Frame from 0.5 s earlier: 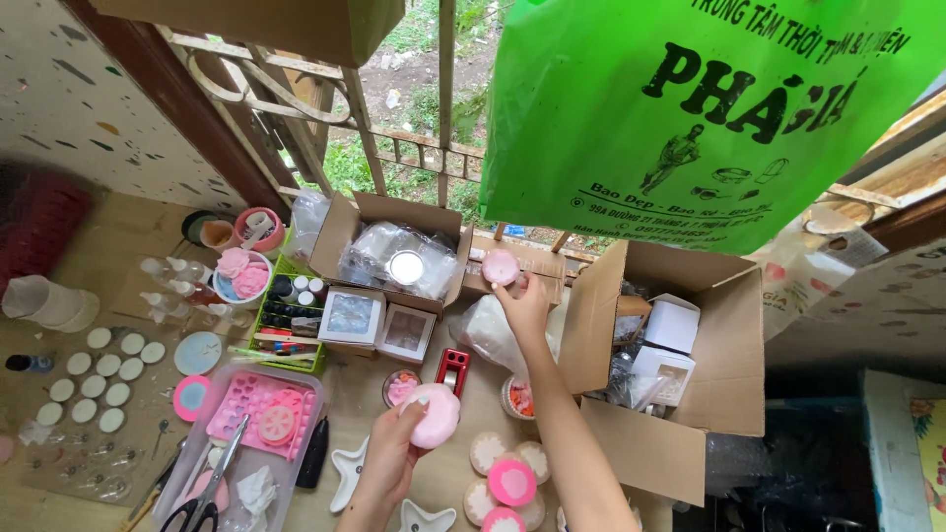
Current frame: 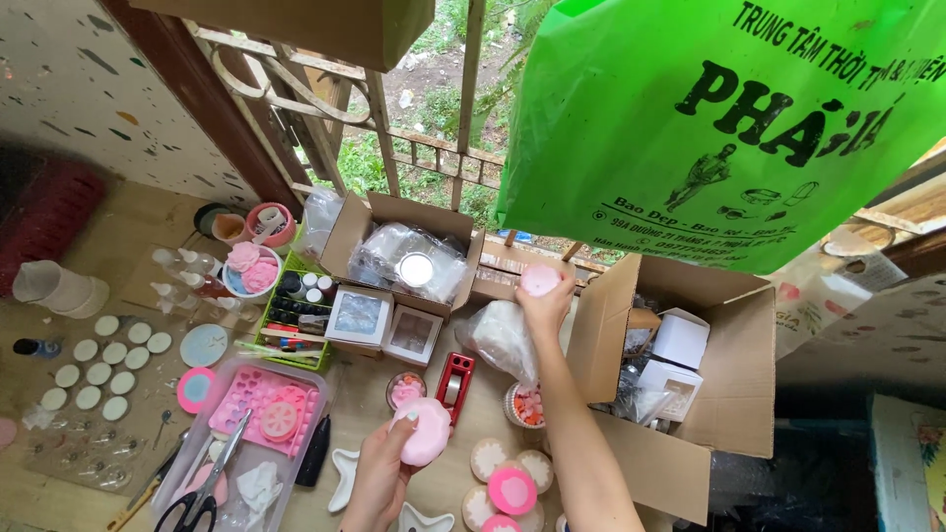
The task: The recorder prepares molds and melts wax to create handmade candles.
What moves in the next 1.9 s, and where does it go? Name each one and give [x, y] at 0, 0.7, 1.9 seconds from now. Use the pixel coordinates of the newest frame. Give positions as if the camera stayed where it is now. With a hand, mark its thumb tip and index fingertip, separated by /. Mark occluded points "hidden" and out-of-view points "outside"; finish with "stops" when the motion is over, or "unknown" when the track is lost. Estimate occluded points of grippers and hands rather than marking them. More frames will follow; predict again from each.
small pale pink round mold: [541, 279] [550, 302] [548, 278]
right hand: [519, 286]/[562, 271] [562, 301]/[566, 287] [551, 277]/[567, 263]

